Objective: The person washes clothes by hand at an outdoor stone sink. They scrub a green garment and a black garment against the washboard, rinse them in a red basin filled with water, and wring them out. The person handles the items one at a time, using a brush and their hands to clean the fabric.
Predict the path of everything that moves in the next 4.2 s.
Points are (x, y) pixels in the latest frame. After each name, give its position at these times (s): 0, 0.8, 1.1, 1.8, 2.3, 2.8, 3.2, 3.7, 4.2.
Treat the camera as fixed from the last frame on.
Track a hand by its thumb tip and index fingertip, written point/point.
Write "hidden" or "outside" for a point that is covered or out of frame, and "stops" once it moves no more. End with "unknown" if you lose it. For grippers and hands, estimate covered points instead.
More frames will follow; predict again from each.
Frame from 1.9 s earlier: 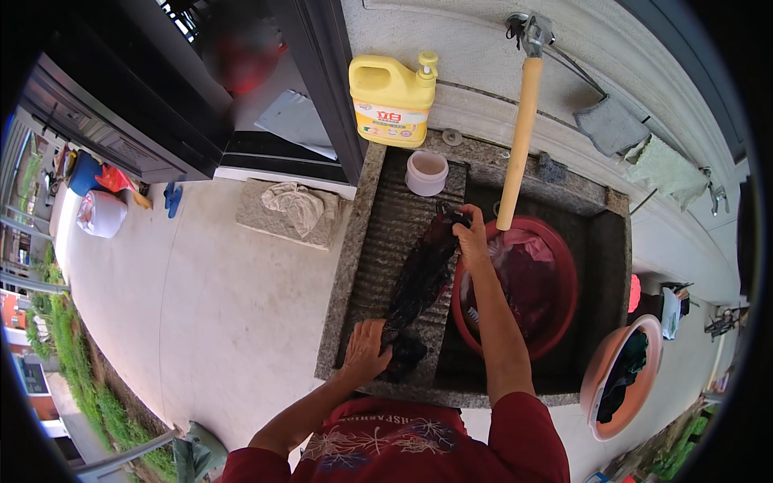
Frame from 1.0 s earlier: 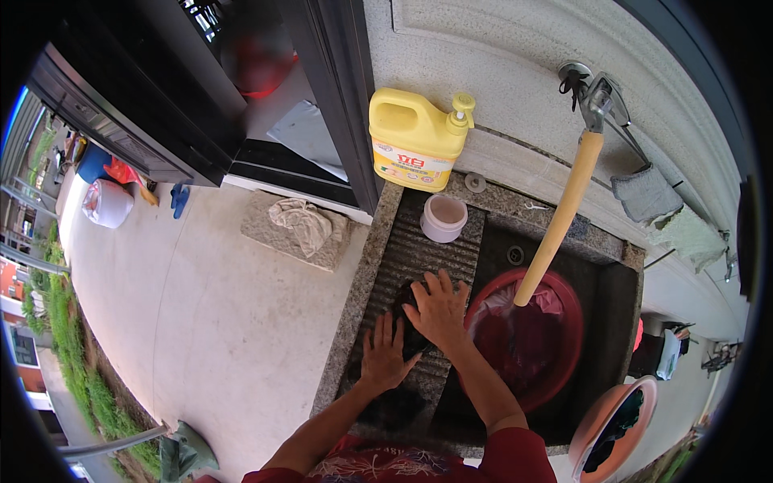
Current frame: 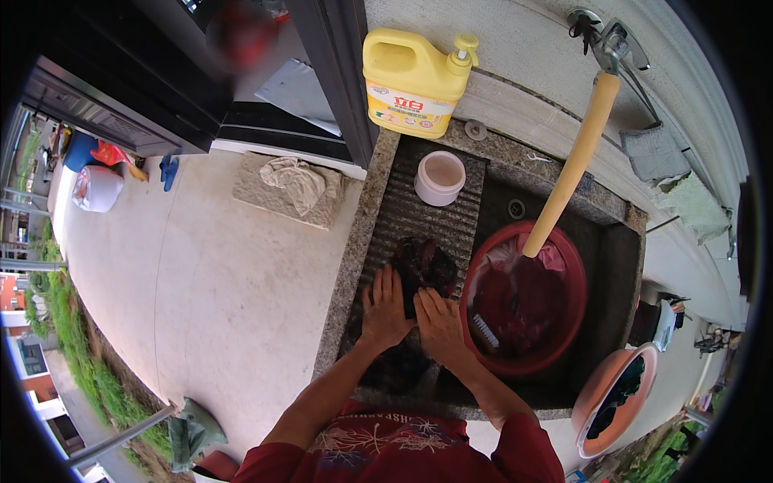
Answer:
black garment: (413, 296) (421, 298) (407, 343) (418, 301) (426, 297) (428, 294) (420, 307) (422, 307) (429, 284)
left hand: (420, 315)/(395, 273) (416, 321)/(406, 286) stops
right hand: (425, 311)/(421, 299) (425, 238)/(435, 235) (398, 300)/(404, 294) (426, 244)/(432, 244) (438, 232)/(446, 234) (433, 229)/(443, 228) (419, 265)/(426, 260) (423, 261)/(432, 264) (496, 223)/(500, 219)

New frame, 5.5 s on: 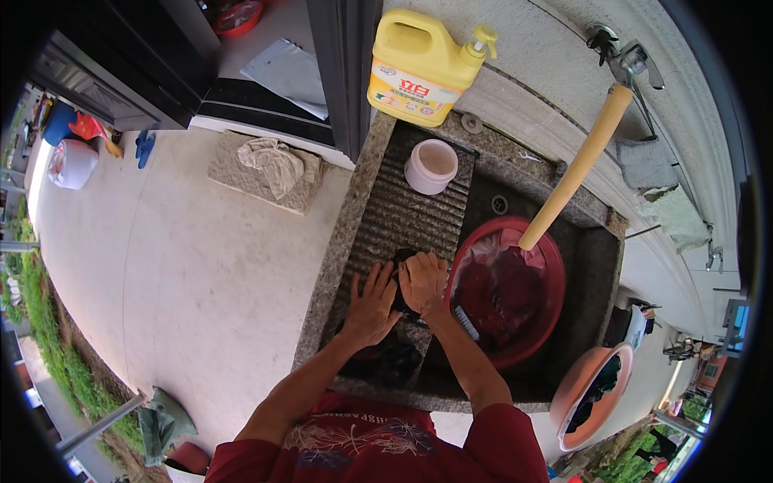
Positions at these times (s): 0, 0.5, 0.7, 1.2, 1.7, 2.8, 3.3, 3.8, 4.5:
black garment: (401, 309) (408, 280) (407, 280) (404, 279) (399, 281) (404, 282) (393, 298) (382, 334) (400, 297)
left hand: (401, 306)/(398, 279) (391, 299)/(392, 282) (392, 299)/(392, 282) (391, 296)/(388, 283) (384, 297)/(377, 290) (378, 319)/(374, 310) (378, 324)/(378, 316) (384, 323)/(373, 286) (395, 322)/(384, 285)
right hand: (401, 264)/(408, 263) (434, 186)/(434, 180) (436, 185)/(434, 182) (430, 214)/(434, 210) (398, 287)/(402, 273) (383, 293)/(390, 266) (375, 299)/(381, 270) (375, 291)/(377, 287) (402, 247)/(410, 248)

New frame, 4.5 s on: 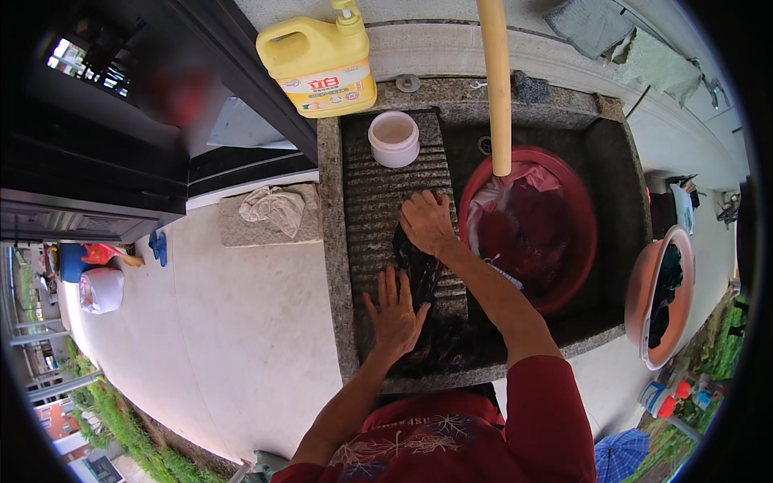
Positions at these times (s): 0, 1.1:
right hand: (400, 230)/(408, 227) (407, 198)/(415, 196)

